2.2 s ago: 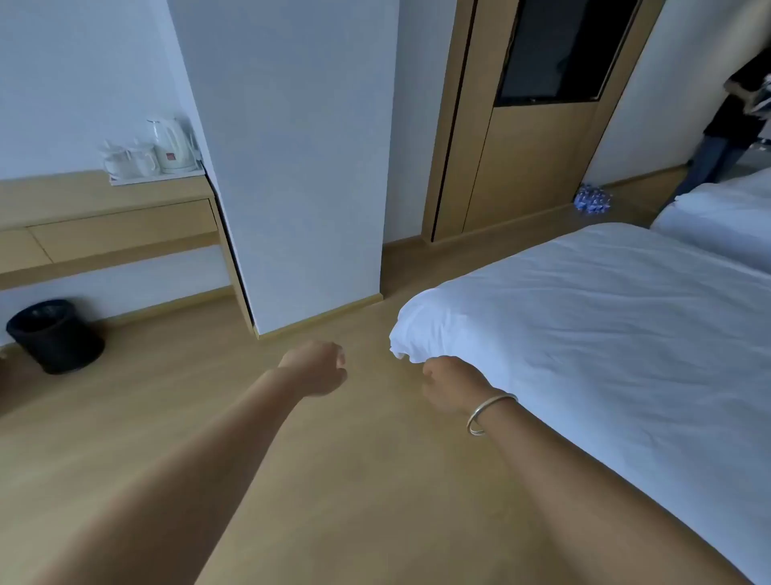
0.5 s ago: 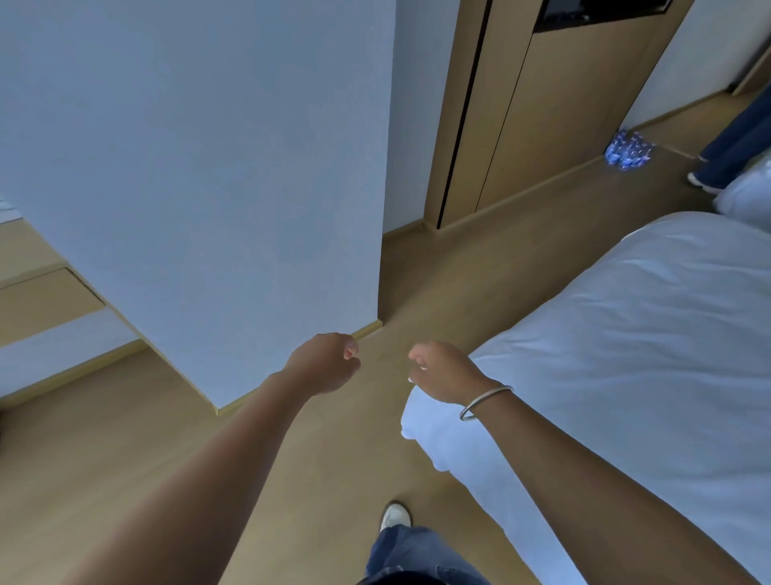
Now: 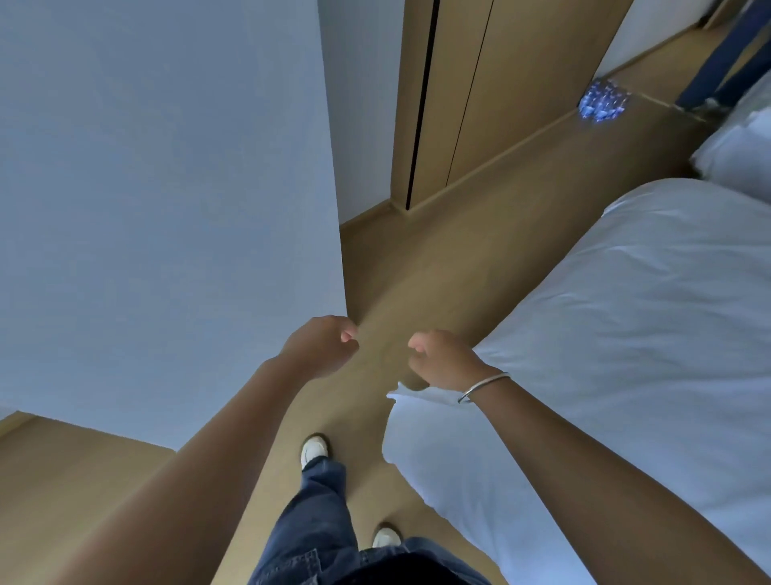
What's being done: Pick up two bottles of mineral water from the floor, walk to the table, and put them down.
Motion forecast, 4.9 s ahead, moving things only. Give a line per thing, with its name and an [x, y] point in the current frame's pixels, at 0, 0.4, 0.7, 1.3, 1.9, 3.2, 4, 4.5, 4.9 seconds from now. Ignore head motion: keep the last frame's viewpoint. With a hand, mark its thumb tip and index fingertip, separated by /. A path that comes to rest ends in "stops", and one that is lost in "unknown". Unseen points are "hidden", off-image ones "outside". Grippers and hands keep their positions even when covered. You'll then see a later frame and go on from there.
left hand: [347, 337]/[355, 331] [358, 229]/[365, 231] [374, 194]/[382, 197] [455, 136]/[459, 141] [509, 102]/[511, 106] [615, 34]/[613, 40] outside/[638, 3] outside/[652, 4] outside
right hand: [421, 356]/[429, 354] [425, 249]/[429, 252] [435, 217]/[438, 224] [510, 154]/[511, 161] [549, 120]/[545, 124] [645, 50]/[643, 55] [665, 14]/[664, 20] [680, 10]/[678, 15] [700, 5]/[697, 10]

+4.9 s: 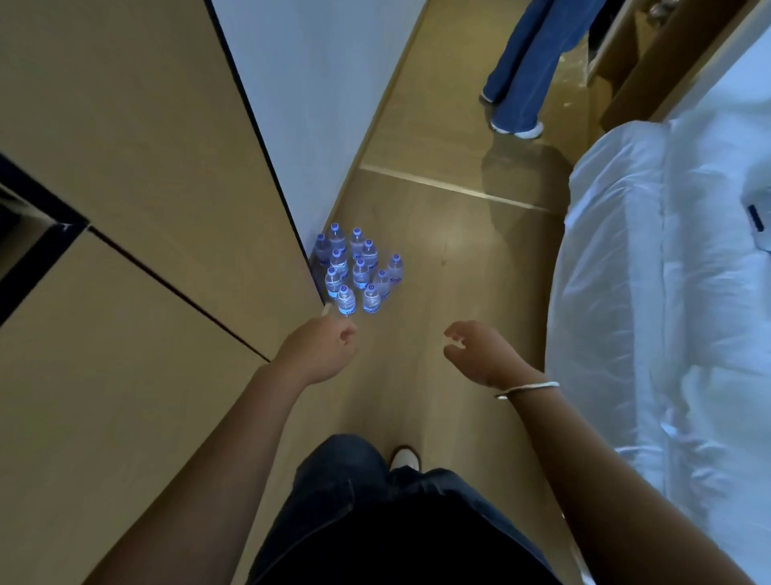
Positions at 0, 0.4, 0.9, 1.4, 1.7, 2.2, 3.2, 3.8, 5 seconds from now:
clear water bottle with blue cap: [371, 298] [371, 298] [371, 298] [371, 298] [371, 298] [375, 291] [324, 230] [237, 418] outside
clear water bottle with blue cap: [382, 285] [382, 285] [382, 285] [382, 285] [382, 285] [385, 282] [364, 210] [253, 322] outside
left hand: [349, 338]/[356, 339] [358, 252]/[355, 257] [367, 240]/[365, 234] [373, 282]/[368, 267] [381, 297]/[374, 289] [382, 288]/[380, 281] [334, 216]/[323, 213] [228, 384]/[206, 401] unknown
right hand: [445, 345]/[444, 331] [430, 270]/[430, 266] [396, 243]/[394, 244] [383, 273]/[385, 267] [381, 281]/[385, 269] [379, 279]/[385, 273] [356, 208]/[357, 198] [229, 335]/[223, 318] unknown

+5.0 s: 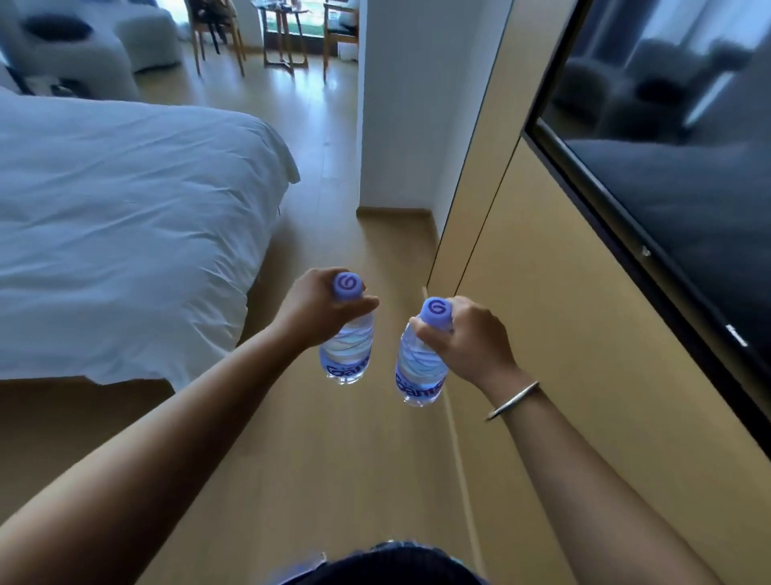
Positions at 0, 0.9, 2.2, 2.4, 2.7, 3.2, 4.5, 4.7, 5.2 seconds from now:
clear water bottle with blue cap: [347, 334] [313, 174] [303, 89] [299, 84] [288, 66] [283, 48] [297, 10] [295, 5] [307, 1]
clear water bottle with blue cap: [424, 355] [368, 180] [336, 82] [330, 74] [316, 62] [306, 44] [313, 9] [311, 4] outside
left hand: [375, 299]/[358, 301] [328, 148]/[317, 153] [312, 77]/[304, 80] [308, 72]/[301, 76] [297, 58]/[292, 61] [292, 42]/[288, 44] [304, 8]/[300, 11] [302, 3]/[299, 6] [314, 1]/[311, 2]
right hand: [413, 319]/[439, 333] [364, 164]/[378, 172] [332, 74]/[341, 82] [326, 68]/[334, 75] [314, 56]/[322, 67] [308, 40]/[314, 47] [314, 6]/[319, 12] [312, 1]/[317, 7] outside/[326, 3]

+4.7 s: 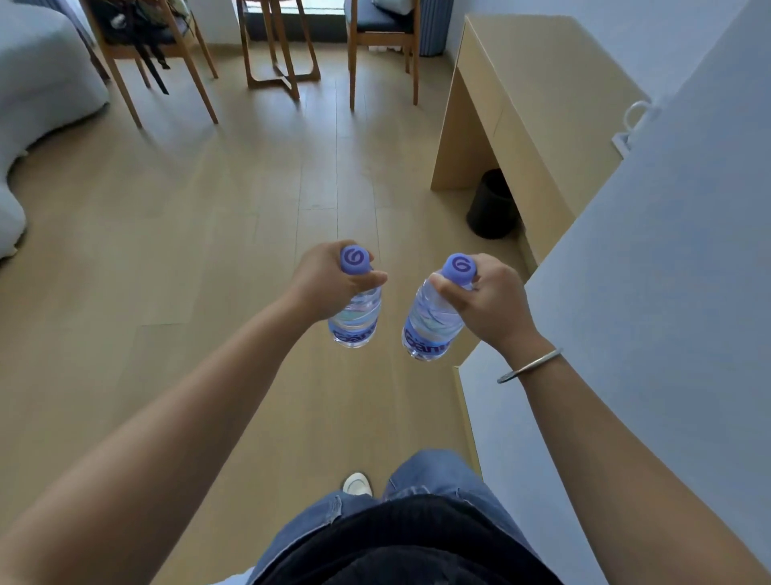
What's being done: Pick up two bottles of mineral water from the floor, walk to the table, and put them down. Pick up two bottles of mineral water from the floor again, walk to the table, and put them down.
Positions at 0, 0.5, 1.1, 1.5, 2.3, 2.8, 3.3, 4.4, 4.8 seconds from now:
clear water bottle with blue cap: [355, 302] [373, 158] [392, 60] [397, 4] outside outside outside outside hidden
clear water bottle with blue cap: [436, 310] [428, 160] [433, 58] [433, 2] outside outside outside outside hidden
left hand: [385, 273]/[366, 267] [394, 149]/[382, 149] [408, 60]/[399, 62] [417, 11]/[407, 16] outside outside outside [576, 59]/[604, 57] [539, 99]/[568, 109]
right hand: [434, 269]/[448, 278] [424, 138]/[438, 152] [431, 50]/[445, 62] [441, 8]/[448, 13] outside outside [623, 5]/[629, 1] [575, 73]/[583, 86] [511, 110]/[516, 129]

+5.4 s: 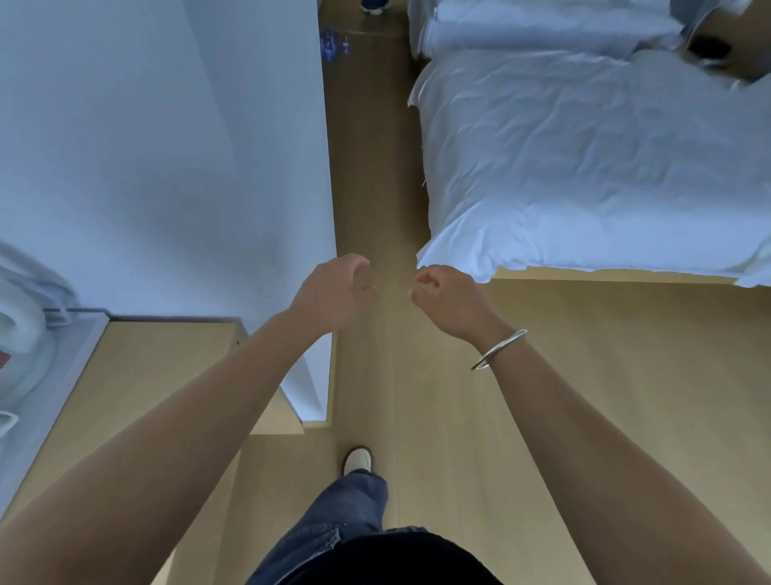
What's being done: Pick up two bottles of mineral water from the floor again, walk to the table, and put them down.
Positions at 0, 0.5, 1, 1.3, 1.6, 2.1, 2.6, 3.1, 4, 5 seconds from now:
left hand: [372, 281]/[363, 255] [394, 207]/[392, 197] [428, 157]/[424, 157] [437, 120]/[432, 121] [427, 101]/[423, 105] [395, 60]/[393, 66] [387, 41]/[385, 47] [400, 12]/[397, 17] outside outside
right hand: [413, 284]/[416, 279] [415, 219]/[421, 221] [446, 165]/[449, 170] [461, 133]/[461, 137] [445, 112]/[446, 116] [411, 66]/[415, 70] [401, 53]/[402, 59] [414, 17]/[416, 21] outside outside

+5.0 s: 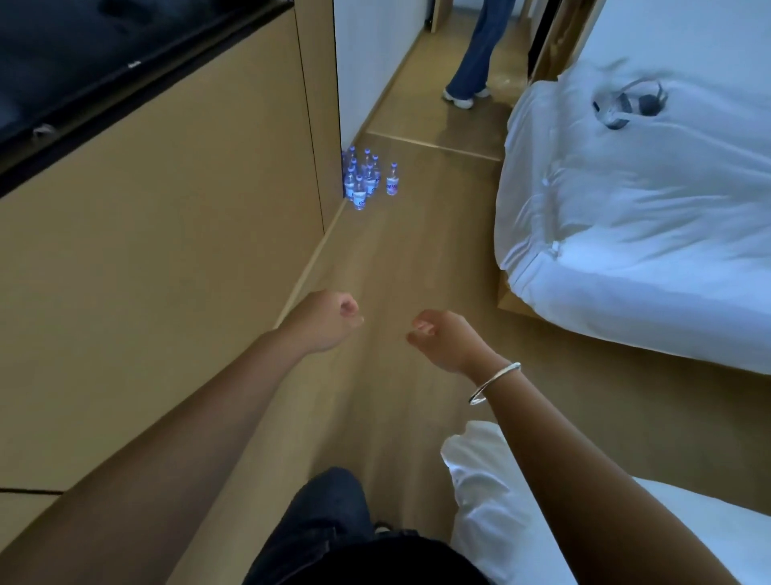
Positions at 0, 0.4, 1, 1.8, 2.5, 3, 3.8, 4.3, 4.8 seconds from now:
clear water bottle with blue cap: [369, 182] [369, 182] [369, 182] [369, 182] [369, 182] [369, 182] [369, 182] [372, 180] [388, 154]
clear water bottle with blue cap: [393, 181] [393, 181] [393, 181] [393, 181] [393, 181] [393, 181] [393, 181] [393, 180] [403, 162]
left hand: [360, 316]/[356, 314] [356, 214]/[354, 213] [355, 145]/[353, 148] [386, 91]/[385, 96] [379, 80]/[377, 79] [381, 115]/[380, 116] [375, 180]/[368, 180] [378, 176]/[370, 174] [396, 146]/[388, 153]
right hand: [410, 331]/[411, 326] [393, 219]/[395, 220] [387, 151]/[390, 155] [414, 92]/[415, 98] [402, 78]/[403, 84] [404, 115]/[404, 119] [391, 176]/[401, 174] [387, 174]/[393, 175] [398, 153]/[406, 156]

